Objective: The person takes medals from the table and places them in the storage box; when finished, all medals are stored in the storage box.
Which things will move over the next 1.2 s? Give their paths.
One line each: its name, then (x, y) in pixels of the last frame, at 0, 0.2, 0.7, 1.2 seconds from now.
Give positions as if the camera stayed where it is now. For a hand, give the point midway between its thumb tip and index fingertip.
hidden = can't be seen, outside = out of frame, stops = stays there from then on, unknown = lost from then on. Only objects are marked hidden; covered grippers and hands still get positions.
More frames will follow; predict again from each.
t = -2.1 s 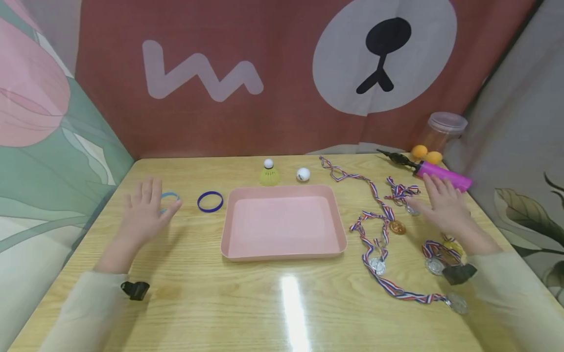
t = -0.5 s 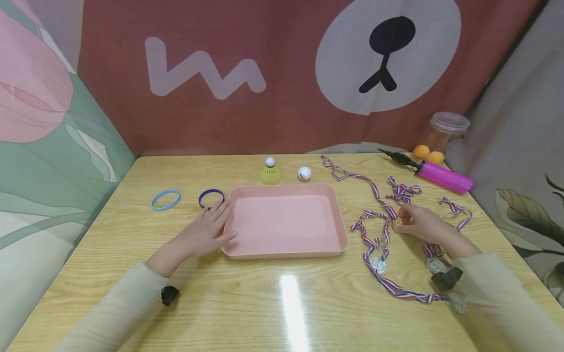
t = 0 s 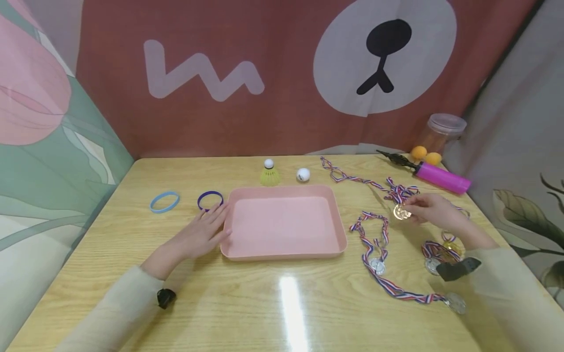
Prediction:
bronze medal with striped ribbon: (402, 211) (402, 200) (406, 164) (421, 135)
right hand: (408, 208) (410, 196) (413, 160) (427, 128)

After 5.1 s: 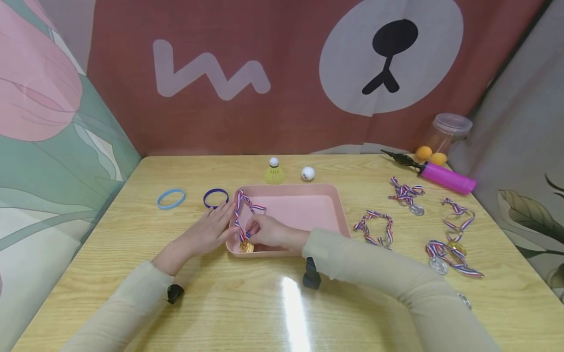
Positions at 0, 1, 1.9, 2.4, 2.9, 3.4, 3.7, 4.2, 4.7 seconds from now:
silver medal with striped ribbon: (417, 209) (417, 209) (417, 209) (417, 209) (417, 210) (416, 207) (416, 196) (425, 170) (423, 137)
right hand: (250, 238) (254, 229) (372, 181) (415, 198) (415, 209) (420, 207) (421, 193) (430, 164) (431, 127)

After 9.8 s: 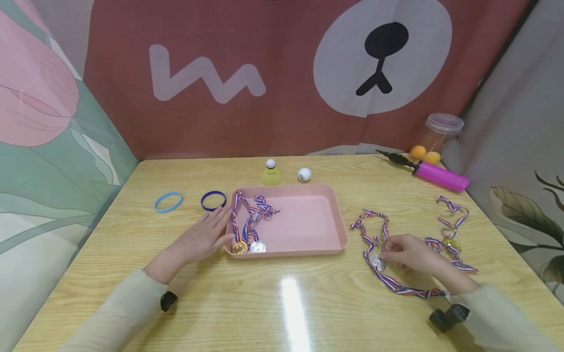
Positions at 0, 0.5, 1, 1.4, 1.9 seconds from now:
silver medal with striped ribbon: (378, 263) (386, 252) (408, 224) (416, 190) (386, 171)
right hand: (385, 258) (394, 245) (411, 214) (418, 180) (385, 162)

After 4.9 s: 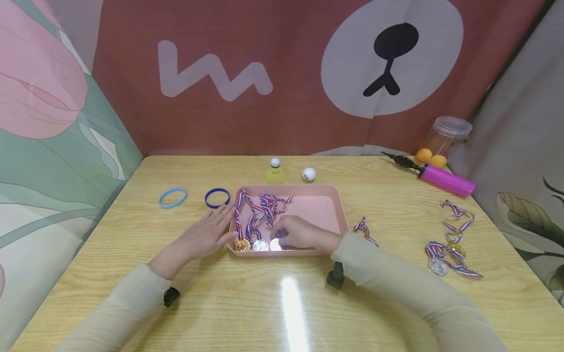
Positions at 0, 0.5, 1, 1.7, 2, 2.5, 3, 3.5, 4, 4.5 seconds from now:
silver medal with striped ribbon: (438, 266) (438, 266) (438, 266) (438, 266) (438, 266) (438, 266) (435, 263) (458, 227) (477, 192) (436, 176)
right hand: (277, 244) (283, 235) (332, 224) (422, 240) (435, 262) (439, 268) (438, 263) (462, 221) (481, 183) (440, 171)

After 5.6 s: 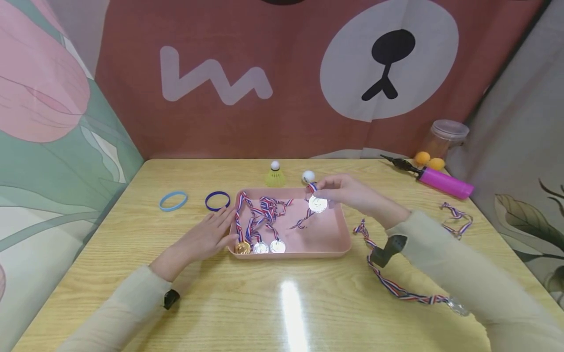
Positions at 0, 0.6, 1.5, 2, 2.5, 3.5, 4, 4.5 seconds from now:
silver medal with striped ribbon: (318, 203) (294, 221) (296, 246) stops
right hand: (317, 195) (293, 214) (295, 240) (296, 242) (296, 241) (355, 219) (436, 225) (467, 250)

